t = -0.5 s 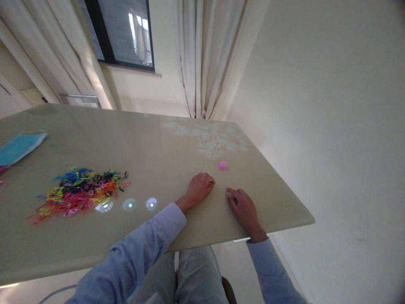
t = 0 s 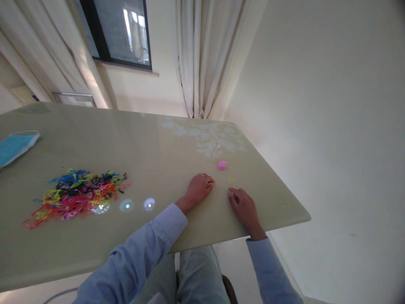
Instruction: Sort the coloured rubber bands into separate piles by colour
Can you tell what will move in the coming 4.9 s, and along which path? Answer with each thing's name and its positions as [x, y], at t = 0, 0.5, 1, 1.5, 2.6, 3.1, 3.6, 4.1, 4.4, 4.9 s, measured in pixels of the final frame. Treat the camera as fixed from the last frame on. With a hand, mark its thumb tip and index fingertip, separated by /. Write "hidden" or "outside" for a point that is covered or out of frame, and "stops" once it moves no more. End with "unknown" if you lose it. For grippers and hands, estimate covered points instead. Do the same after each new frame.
orange-red rubber band: hidden hidden hidden hidden hidden [122, 187] [125, 183] [137, 177] [177, 183] [226, 192]
left hand: [212, 185]/[213, 184] [209, 187]/[211, 185] [166, 203]/[171, 202] [154, 201]/[158, 199] [153, 200]/[158, 198] [154, 202]/[160, 198] [154, 201]/[160, 199] [153, 201]/[158, 199] [153, 202]/[157, 201] [154, 203]/[156, 202]
right hand: [230, 194]/[228, 190] [231, 194]/[228, 191] [233, 195]/[229, 192] [233, 195]/[230, 192] [227, 194]/[225, 191] [140, 180]/[135, 177] [130, 181]/[130, 185] [138, 177]/[142, 178] [179, 188]/[181, 194] [227, 197]/[226, 200]

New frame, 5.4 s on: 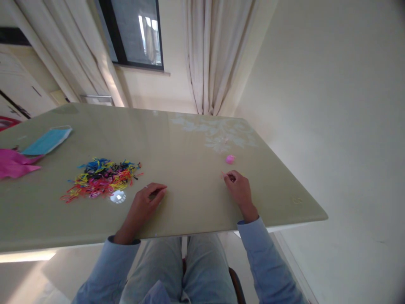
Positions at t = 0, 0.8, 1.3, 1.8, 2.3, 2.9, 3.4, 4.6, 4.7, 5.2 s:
orange-red rubber band: hidden hidden hidden hidden hidden [123, 175] [129, 176] [148, 191] [158, 190] [214, 177]
left hand: [165, 190]/[166, 189] [164, 190]/[166, 190] [160, 190]/[163, 190] [116, 183]/[119, 178] [126, 176]/[128, 177] [119, 172]/[123, 176] [130, 181]/[130, 180] [140, 190]/[152, 192] [150, 190]/[161, 191] [213, 179]/[211, 179]
right hand: [226, 175]/[225, 178] [223, 182]/[222, 182] [222, 183]/[221, 183] [222, 184]/[221, 184] [222, 184]/[221, 184] [222, 186]/[221, 185] stops

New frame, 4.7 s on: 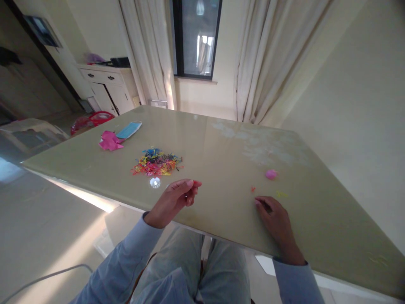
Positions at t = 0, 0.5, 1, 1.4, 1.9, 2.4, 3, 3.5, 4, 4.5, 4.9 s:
orange-red rubber band: [200, 183] [252, 188] [253, 187] [253, 188] hidden hidden hidden hidden hidden hidden hidden
orange-red rubber band: hidden hidden hidden hidden hidden [181, 168] [189, 162] [229, 178] [260, 190] [256, 188] [254, 189]
left hand: [193, 181]/[200, 186] [251, 189]/[248, 189] [250, 186]/[250, 184] [233, 184]/[234, 184] [202, 190]/[204, 192] [202, 191]/[204, 194] [202, 190]/[205, 192] [201, 188]/[203, 190] stops
right hand: [257, 201]/[255, 200] [258, 202]/[254, 201] [258, 202]/[254, 201] [259, 201]/[255, 200] [236, 192]/[235, 193] [185, 169]/[184, 168] [190, 164]/[191, 168] [231, 183]/[229, 181] [262, 194]/[263, 194] [260, 189]/[259, 190] [264, 193]/[260, 192]

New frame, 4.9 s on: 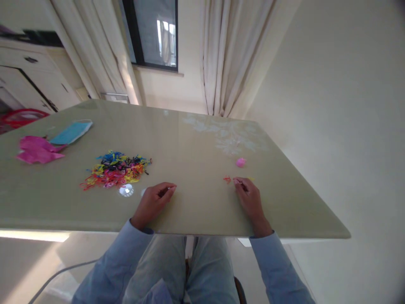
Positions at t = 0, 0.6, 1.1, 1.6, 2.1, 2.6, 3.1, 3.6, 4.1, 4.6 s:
orange-red rubber band: hidden hidden hidden [119, 183] [108, 185] [139, 190] [188, 183] [227, 178] stops
left hand: [175, 188]/[176, 190] [129, 184]/[130, 177] [117, 188]/[119, 187] [118, 186]/[118, 188] [110, 185]/[112, 189] [139, 189]/[137, 187] [190, 187]/[183, 182] [224, 180]/[220, 176] [224, 176]/[227, 172] [211, 179]/[213, 174]
right hand: [236, 181]/[233, 181] [228, 190]/[227, 191] [227, 192]/[226, 192] [227, 192]/[226, 192] [228, 192]/[226, 192] [228, 191]/[226, 192] [229, 191]/[225, 192] stops

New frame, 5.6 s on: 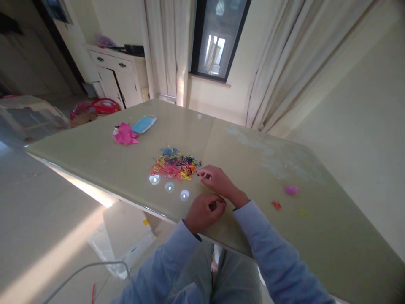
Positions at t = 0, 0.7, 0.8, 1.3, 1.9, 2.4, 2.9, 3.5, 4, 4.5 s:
orange-red rubber band: [197, 173] [197, 172] [201, 173] [248, 185] [296, 218] [287, 208] [281, 206] hidden hidden hidden
left hand: [223, 205]/[224, 207] [221, 201]/[222, 207] [221, 200]/[222, 206] [222, 197]/[220, 203] [222, 198]/[218, 200] [222, 199]/[217, 200] [223, 199]/[218, 201] [205, 190]/[203, 192] [189, 171]/[187, 167] [188, 169]/[188, 167]
right hand: [201, 178]/[197, 176] [200, 175]/[198, 176] [204, 175]/[202, 176] [248, 190]/[249, 185] [297, 225]/[299, 220] [292, 211]/[288, 207] [290, 214]/[288, 207] [290, 218]/[285, 213] stops

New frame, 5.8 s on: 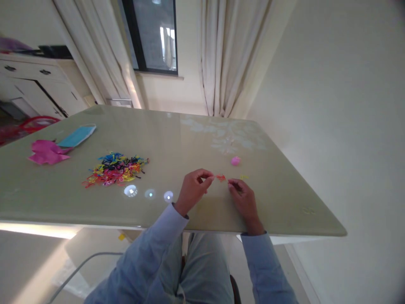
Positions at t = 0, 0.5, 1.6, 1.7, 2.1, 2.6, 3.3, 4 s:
left hand: [213, 177]/[213, 178] [219, 177]/[220, 176] [155, 186]/[160, 186] [155, 186]/[160, 186] [153, 186]/[158, 187] [153, 185]/[158, 186] [152, 185]/[156, 185] [145, 179]/[142, 175]
right hand: [230, 184]/[227, 182] [231, 184]/[228, 181] [180, 176]/[183, 172] [160, 172]/[161, 167] [141, 171]/[141, 168] [145, 165]/[142, 166] stops

